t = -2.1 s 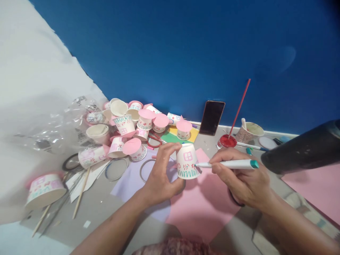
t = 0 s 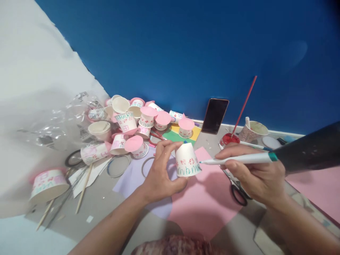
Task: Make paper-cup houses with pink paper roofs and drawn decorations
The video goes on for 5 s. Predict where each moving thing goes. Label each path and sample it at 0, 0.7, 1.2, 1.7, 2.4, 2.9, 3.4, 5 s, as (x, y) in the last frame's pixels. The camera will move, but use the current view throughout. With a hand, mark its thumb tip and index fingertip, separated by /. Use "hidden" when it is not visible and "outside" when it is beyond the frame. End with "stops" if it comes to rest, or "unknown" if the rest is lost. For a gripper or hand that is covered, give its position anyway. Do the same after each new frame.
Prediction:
decorated white paper cup: (187, 160) (189, 165) (190, 165) (188, 164) (186, 169) (186, 169) (186, 169) (189, 160)
white marker with teal end: (239, 159) (228, 164) (228, 163) (237, 160) (223, 171) (221, 173) (224, 169) hidden
left hand: (183, 174)/(184, 146) (189, 179)/(187, 149) (191, 179)/(188, 150) (189, 179)/(187, 147) (193, 181)/(189, 151) (194, 182)/(189, 152) (193, 182)/(190, 153) (182, 174)/(185, 144)
right hand: (222, 161)/(216, 161) (213, 165)/(211, 167) (213, 164)/(210, 167) (220, 161)/(214, 161) (208, 172)/(204, 172) (205, 172)/(203, 174) (210, 171)/(205, 173) unknown

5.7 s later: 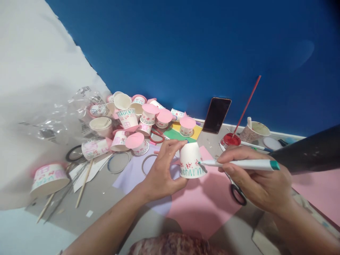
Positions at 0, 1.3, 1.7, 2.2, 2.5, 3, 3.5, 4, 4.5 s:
white marker with teal end: (241, 164) (240, 167) (233, 171) (231, 171) (230, 171) (239, 157) (214, 151) (250, 160) (238, 165)
left hand: (185, 172)/(190, 144) (193, 180)/(190, 146) (195, 183)/(190, 147) (194, 183)/(190, 148) (194, 182)/(190, 147) (195, 183)/(189, 144) (198, 192)/(187, 141) (184, 170)/(185, 142) (186, 170)/(190, 145)
right hand: (221, 160)/(219, 166) (223, 164)/(220, 170) (216, 167)/(213, 174) (215, 168)/(211, 174) (214, 167)/(210, 174) (222, 160)/(216, 151) (203, 179)/(202, 147) (228, 162)/(225, 156) (220, 163)/(214, 165)

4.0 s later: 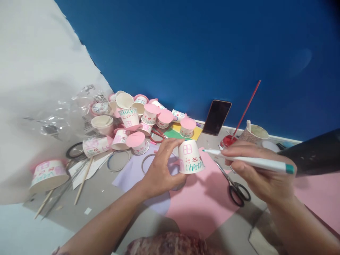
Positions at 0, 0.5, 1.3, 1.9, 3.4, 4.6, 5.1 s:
decorated white paper cup: (190, 157) (190, 160) (192, 160) (191, 162) (191, 163) (196, 153) (193, 154)
white marker with teal end: (249, 160) (236, 164) (235, 164) (241, 164) (251, 163) (287, 132) (275, 129)
left hand: (184, 169)/(186, 142) (186, 170)/(190, 145) (187, 171)/(191, 145) (191, 175)/(191, 146) (191, 177)/(192, 147) (192, 164)/(191, 138) (191, 165)/(191, 139)
right hand: (228, 161)/(225, 156) (220, 162)/(214, 165) (218, 164)/(214, 166) (222, 161)/(217, 165) (226, 161)/(222, 161) (254, 131)/(250, 131) (251, 130)/(246, 129)

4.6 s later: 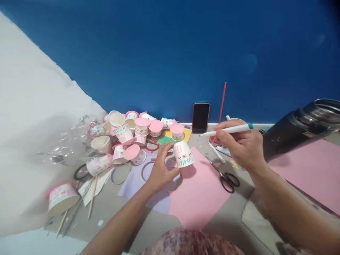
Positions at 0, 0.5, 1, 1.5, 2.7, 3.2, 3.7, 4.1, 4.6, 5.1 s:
decorated white paper cup: (183, 154) (182, 156) (194, 163) (195, 162) (195, 162) (195, 162) (195, 162) (196, 156) (194, 149) (192, 148)
white marker with teal end: (227, 130) (226, 129) (255, 114) (204, 133) (196, 143) (191, 143) (197, 147) stops
white marker with purple end: (217, 153) (217, 153) (217, 153) (217, 153) (217, 153) (217, 153) (217, 153) (217, 153) (215, 148) (234, 137)
left hand: (181, 165)/(176, 143) (181, 165)/(177, 144) (197, 177)/(195, 160) (181, 150)/(185, 149) (185, 148)/(188, 147) (184, 145)/(186, 144) (195, 179)/(200, 168) (192, 171)/(199, 159) (188, 160)/(193, 147) (191, 160)/(187, 139)
right hand: (216, 131)/(214, 131) (215, 130)/(213, 129) (251, 110)/(246, 113) (206, 132)/(205, 135) (194, 140)/(192, 142) (216, 130)/(217, 132) (251, 90)/(247, 104) (229, 146)/(232, 152) (222, 157)/(223, 160) (239, 143)/(230, 136)

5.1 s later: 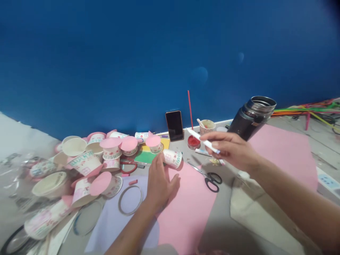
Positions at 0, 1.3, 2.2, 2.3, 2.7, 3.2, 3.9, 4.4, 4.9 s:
decorated white paper cup: (172, 159) (163, 161) (154, 175) (154, 175) (155, 176) (155, 176) (156, 177) (160, 173) (169, 173)
white marker with purple end: (204, 141) (182, 143) (173, 175) (173, 175) (173, 178) (173, 179) (176, 180) (186, 143) (183, 165)
left hand: (174, 172)/(165, 152) (164, 170)/(150, 152) (166, 182)/(149, 163) (167, 182)/(149, 163) (165, 182)/(150, 164) (167, 183)/(151, 165) (166, 184)/(153, 165) (161, 179)/(152, 164) (169, 180)/(167, 168)
right hand: (209, 146)/(201, 141) (186, 137)/(187, 144) (171, 176)/(173, 177) (170, 178)/(172, 179) (169, 181)/(170, 182) (168, 182)/(170, 183) (168, 181)/(169, 186) (185, 149)/(179, 142) (212, 157)/(215, 159)

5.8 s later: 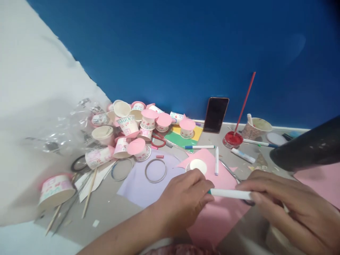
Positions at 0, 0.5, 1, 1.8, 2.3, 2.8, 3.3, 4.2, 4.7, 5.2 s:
decorated white paper cup: (197, 168) (197, 168) (202, 164) (187, 160) (189, 163) (189, 164) (190, 162) (192, 160) (194, 159) (195, 160)
white marker with pink end: (233, 194) (278, 187) (262, 166) (229, 171) (229, 178) (228, 179) (236, 171) (239, 172) (246, 168) (241, 169)
green marker cap: (209, 191) (171, 188) hidden hidden hidden hidden hidden hidden hidden hidden
left hand: (214, 198)/(214, 193) (177, 194)/(177, 203) (197, 181)/(204, 161) (195, 174)/(187, 144) (198, 178)/(189, 147) (199, 179)/(190, 148) (194, 172)/(188, 147) stops
right hand: (251, 197)/(237, 193) (254, 184)/(256, 202) (245, 155)/(246, 163) (215, 168)/(214, 170) (212, 177)/(211, 180) (211, 178)/(209, 181) (220, 169)/(218, 173) (222, 170)/(219, 175) (225, 165)/(224, 171) (223, 166)/(222, 173)

